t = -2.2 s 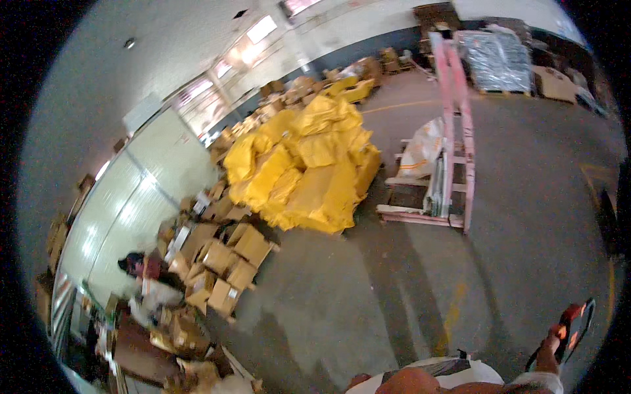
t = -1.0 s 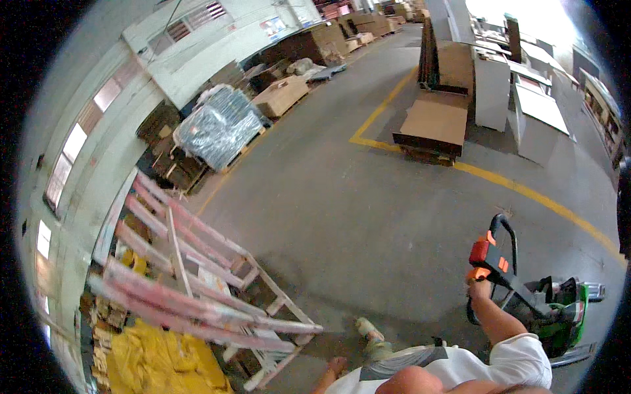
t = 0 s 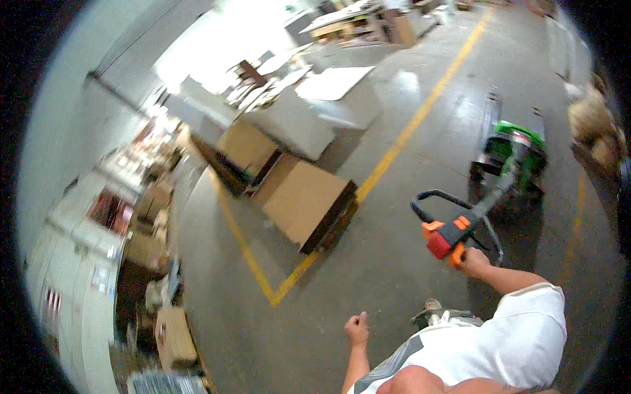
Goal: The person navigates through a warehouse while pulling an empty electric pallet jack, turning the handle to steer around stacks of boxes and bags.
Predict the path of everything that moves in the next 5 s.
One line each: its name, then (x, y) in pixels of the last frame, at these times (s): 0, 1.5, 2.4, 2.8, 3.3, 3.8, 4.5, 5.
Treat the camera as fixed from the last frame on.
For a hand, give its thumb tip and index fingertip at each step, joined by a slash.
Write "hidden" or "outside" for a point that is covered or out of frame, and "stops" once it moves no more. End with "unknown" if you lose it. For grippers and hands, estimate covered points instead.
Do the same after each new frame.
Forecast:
green electric pallet jack: (513, 156) (381, 358) outside outside (277, 391) (270, 373) (300, 313) (349, 218)
left hand: (365, 314)/(363, 318) (281, 339)/(282, 331) outside outside outside outside (261, 347)/(263, 337) (284, 253)/(286, 246)
right hand: (457, 266)/(464, 259) outside/(302, 391) outside outside outside outside (270, 365)/(299, 367) (292, 263)/(323, 272)

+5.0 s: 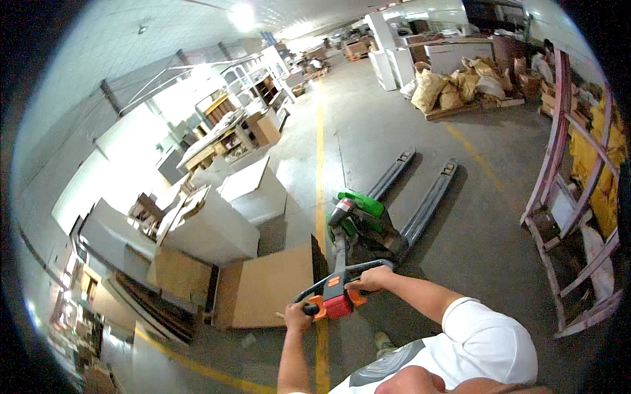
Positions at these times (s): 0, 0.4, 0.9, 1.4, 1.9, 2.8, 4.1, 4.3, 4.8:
green electric pallet jack: (361, 219) (349, 175) (362, 154) (375, 136) (398, 136) (443, 118) (505, 100) (516, 96) (532, 95)
left hand: (312, 312)/(309, 306) (286, 239)/(285, 234) (277, 194)/(277, 193) (292, 158)/(292, 156) (310, 135)/(311, 138) (393, 102)/(395, 100) (476, 127)/(481, 123) (494, 122)/(499, 118) (502, 107)/(505, 102)
right hand: (345, 285)/(368, 284) (314, 219)/(331, 225) (295, 171)/(302, 190) (300, 147)/(303, 162) (313, 135)/(313, 148) (374, 99)/(378, 108) (505, 141)/(514, 151) (526, 137)/(532, 145) (526, 116)/(533, 127)

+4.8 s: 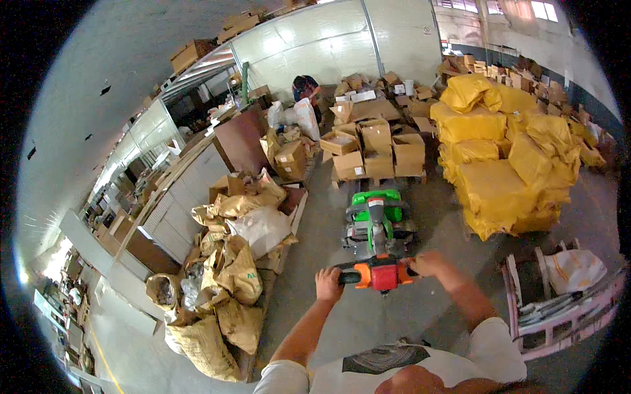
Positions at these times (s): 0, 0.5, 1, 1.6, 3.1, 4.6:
green electric pallet jack: (377, 213) (375, 182) (375, 172) (377, 171) stops
left hand: (340, 282)/(340, 270) (324, 243)/(322, 230) (330, 238)/(329, 225) (332, 238)/(331, 227) (329, 247)/(329, 239) (331, 246)/(329, 235)
right hand: (404, 266)/(416, 264) (372, 221)/(368, 225) (381, 217)/(378, 213) (379, 215)/(375, 217) (376, 233)/(367, 229) (385, 257)/(385, 246)

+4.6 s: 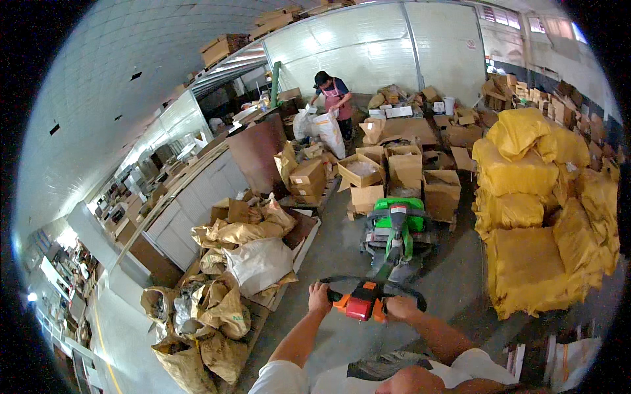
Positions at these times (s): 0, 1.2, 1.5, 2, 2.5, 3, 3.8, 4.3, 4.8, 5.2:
green electric pallet jack: (399, 221) (376, 285) (374, 323) (362, 383) outside hidden outside outside hidden hidden
wooden pallet loaded with open cardboard boxes: (402, 179) (381, 235) (389, 276) (382, 353) outside hidden hidden hidden hidden hidden
left hand: (328, 298)/(328, 287) (314, 383)/(311, 378) outside outside outside unknown
right hand: (385, 321)/(388, 307) outside outside outside outside unknown

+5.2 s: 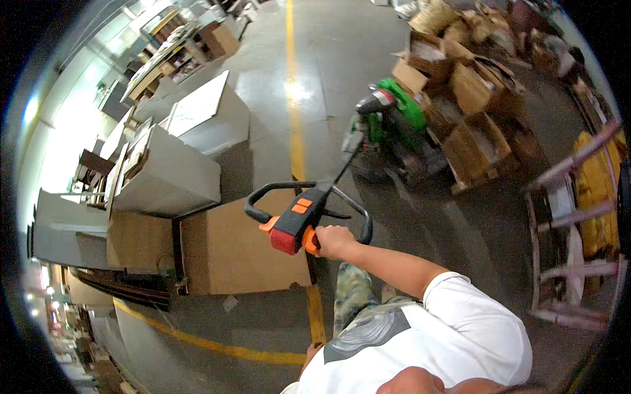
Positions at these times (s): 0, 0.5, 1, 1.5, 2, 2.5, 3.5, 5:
green electric pallet jack: (389, 116) (392, 155) (392, 271) (398, 330) outside hidden outside outside
wooden pallet loaded with open cardboard boxes: (465, 106) (472, 125) (476, 229) (467, 295) hidden hidden outside outside
left hand: (323, 346)/(320, 344) (314, 338)/(300, 331) (350, 377)/(349, 373) outside outside outside outside outside
right hand: (319, 252)/(325, 238) (370, 310)/(369, 294) (428, 363)/(422, 356) outside/(442, 389) outside unknown

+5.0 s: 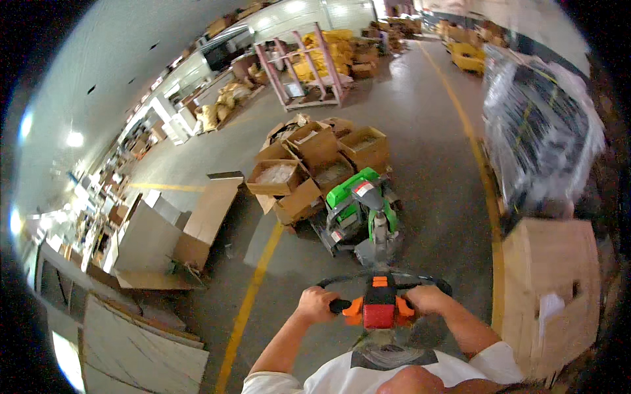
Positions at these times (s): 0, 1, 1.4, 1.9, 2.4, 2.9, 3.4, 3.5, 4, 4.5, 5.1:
green electric pallet jack: (359, 200) (292, 371) outside (331, 367) (357, 358) (324, 347) (255, 271) (247, 254) (243, 199) (223, 195) (214, 183)
wooden pallet loaded with open cardboard boxes: (317, 163) (252, 319) (267, 380) (315, 318) (361, 297) (350, 285) (290, 215) (283, 204) (278, 160) (244, 169) (223, 163)
left hand: (335, 309)/(336, 299) outside/(229, 393) outside outside outside outside (258, 358)/(255, 347) (234, 339)/(231, 330) (193, 274)/(194, 268) (182, 242)/(183, 235) (185, 214)/(187, 209)
right hand: (412, 310)/(411, 303) outside outside outside/(477, 391) (484, 366)/(492, 352) (427, 358)/(441, 337) (292, 332)/(318, 322) (260, 323)/(289, 316) (207, 265)/(231, 276) (189, 248)/(207, 255) (183, 225)/(196, 232)

